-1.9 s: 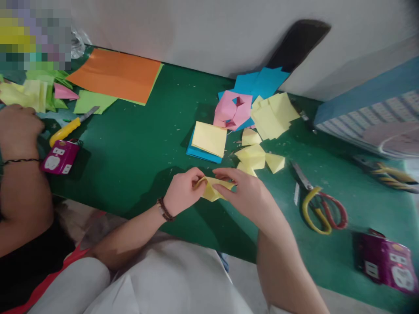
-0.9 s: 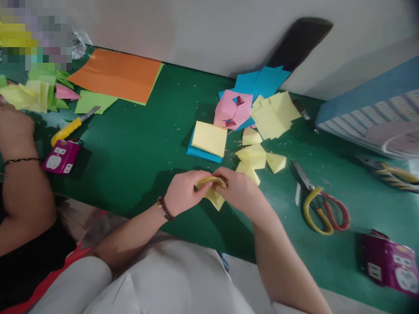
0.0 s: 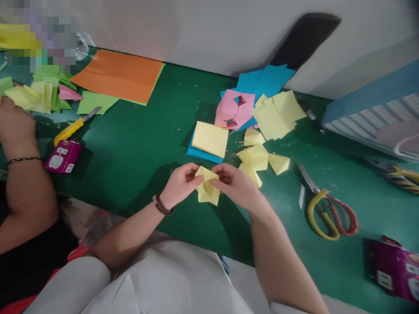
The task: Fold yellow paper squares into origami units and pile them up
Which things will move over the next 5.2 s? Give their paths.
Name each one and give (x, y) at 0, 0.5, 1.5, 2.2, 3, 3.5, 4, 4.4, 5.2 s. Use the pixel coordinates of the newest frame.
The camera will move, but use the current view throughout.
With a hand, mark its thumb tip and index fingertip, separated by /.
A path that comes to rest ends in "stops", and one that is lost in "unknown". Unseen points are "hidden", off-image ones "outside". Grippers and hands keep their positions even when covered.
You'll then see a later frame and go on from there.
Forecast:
folded yellow origami unit: (208, 186) (210, 184) (212, 174) (211, 175) (209, 175) (209, 173) (211, 174) (211, 176) (216, 173)
left hand: (204, 177)/(203, 175) (207, 178)/(205, 173) (212, 169)/(210, 161) (211, 167)/(214, 168) (205, 172)/(213, 168) (205, 169)/(213, 166) (210, 168)/(215, 163) (216, 169)/(218, 170) (214, 167)/(216, 160)
right hand: (210, 179)/(211, 176) (216, 175)/(215, 173) (220, 170)/(220, 168) (222, 167)/(220, 166) (220, 168)/(218, 170) (218, 171)/(217, 172) (217, 171)/(219, 172) (212, 172)/(219, 177) (223, 166)/(229, 170)

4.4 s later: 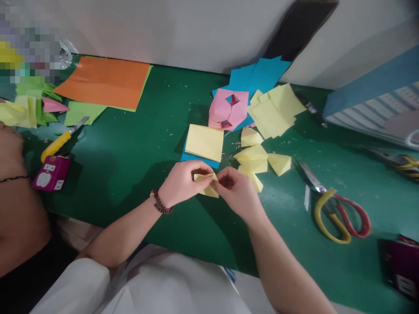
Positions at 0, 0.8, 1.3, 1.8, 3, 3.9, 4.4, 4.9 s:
folded yellow origami unit: (207, 184) (212, 181) (211, 184) (208, 181) (212, 178) (204, 173) stops
left hand: (211, 177)/(214, 177) (209, 174)/(211, 167) (211, 174)/(213, 168) (204, 180)/(210, 174) (208, 180)/(222, 168) (203, 172)/(206, 172) (210, 172)/(210, 175) (207, 172)/(206, 177)
right hand: (208, 179)/(216, 184) (219, 173)/(226, 176) (222, 176)/(217, 174) (215, 177)/(218, 176) (217, 177)/(218, 179) (214, 179)/(207, 170) (217, 175)/(213, 165) (214, 179)/(209, 169)

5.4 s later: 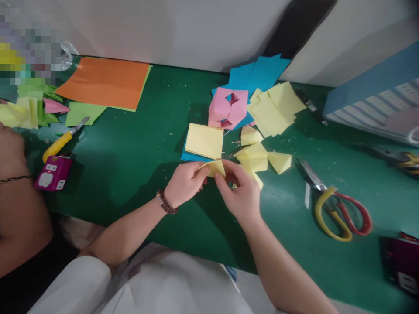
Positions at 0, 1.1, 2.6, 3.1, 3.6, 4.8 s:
folded yellow origami unit: (214, 168) (216, 162) (226, 157) (229, 162) (226, 162) (221, 164)
left hand: (209, 166)/(206, 181) (219, 174)/(209, 180) (215, 164)/(204, 173) (223, 176)/(217, 182) (220, 172)/(212, 179) (221, 175)/(214, 178)
right hand: (218, 173)/(216, 160) (235, 179)/(247, 165) (235, 171)/(248, 154) (237, 170)/(230, 179) (233, 172)/(223, 174) (220, 175)/(218, 180)

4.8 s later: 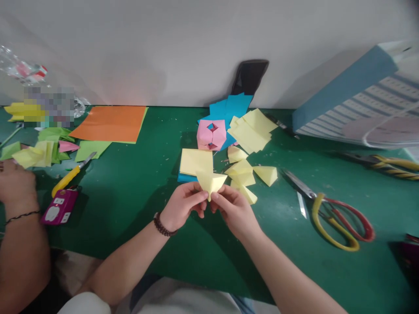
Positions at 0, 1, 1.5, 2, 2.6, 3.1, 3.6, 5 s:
folded yellow origami unit: (211, 182) (208, 180) (211, 188) (209, 188) (204, 193) (206, 195) (204, 192) (213, 187)
left hand: (211, 192)/(208, 196) (209, 190)/(200, 199) (213, 196)/(210, 197) (209, 193)/(210, 196) (204, 192)/(209, 192) (208, 195)/(212, 194) (203, 185)/(207, 192) (206, 191)/(206, 189)
right hand: (211, 192)/(211, 197) (208, 194)/(209, 205) (219, 186)/(218, 192) (216, 190)/(215, 182) (217, 193)/(217, 173) (213, 199)/(212, 186) (210, 194)/(209, 186) (215, 191)/(216, 189)

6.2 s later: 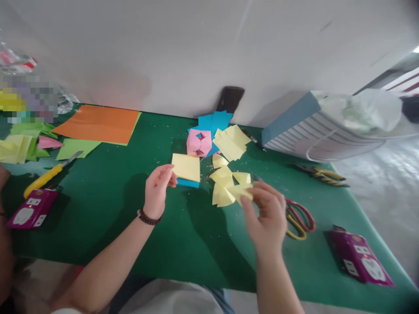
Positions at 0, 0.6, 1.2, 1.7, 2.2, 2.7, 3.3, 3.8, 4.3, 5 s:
folded yellow origami unit: (241, 193) (228, 199) stops
yellow paper square: (186, 167) (186, 167) (187, 170) (187, 170) (188, 195) (186, 228) stops
left hand: (171, 167)/(175, 167) (175, 174)/(177, 167) (176, 179)/(179, 179) (183, 180)/(185, 183) (177, 203)/(186, 192) (171, 237)/(176, 222) (170, 236)/(181, 228) (171, 234)/(181, 224) stops
right hand: (241, 196)/(247, 189) (224, 195)/(232, 193) (199, 185)/(196, 177) (197, 189)/(195, 184) (204, 204)/(200, 207) (203, 234)/(199, 225) (199, 230)/(194, 223) (199, 229)/(194, 223) (199, 229)/(194, 223) (189, 269)/(181, 254)

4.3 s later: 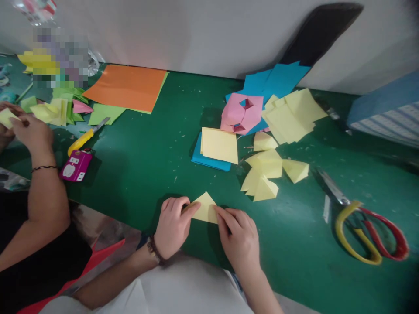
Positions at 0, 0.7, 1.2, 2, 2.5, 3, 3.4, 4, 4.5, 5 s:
yellow paper square: (206, 209) (207, 210) (207, 210) (209, 209) (208, 209) (203, 209) (204, 209) (201, 208) (207, 210) (199, 225)
left hand: (188, 211)/(201, 204) (188, 212)/(200, 205) (189, 213)/(200, 204) (193, 213)/(202, 205) (191, 213)/(203, 209) (183, 206)/(202, 210) (184, 205)/(202, 210) (187, 208)/(201, 210) (189, 215)/(200, 210) (193, 207)/(210, 204)
right hand: (221, 215)/(215, 207) (204, 249)/(197, 234) (209, 254)/(210, 221) (238, 254)/(240, 236) (229, 217)/(228, 214) (198, 217)/(205, 205) (207, 215)/(212, 200) (186, 216)/(198, 196) (229, 220)/(233, 206) (221, 229)/(221, 230)

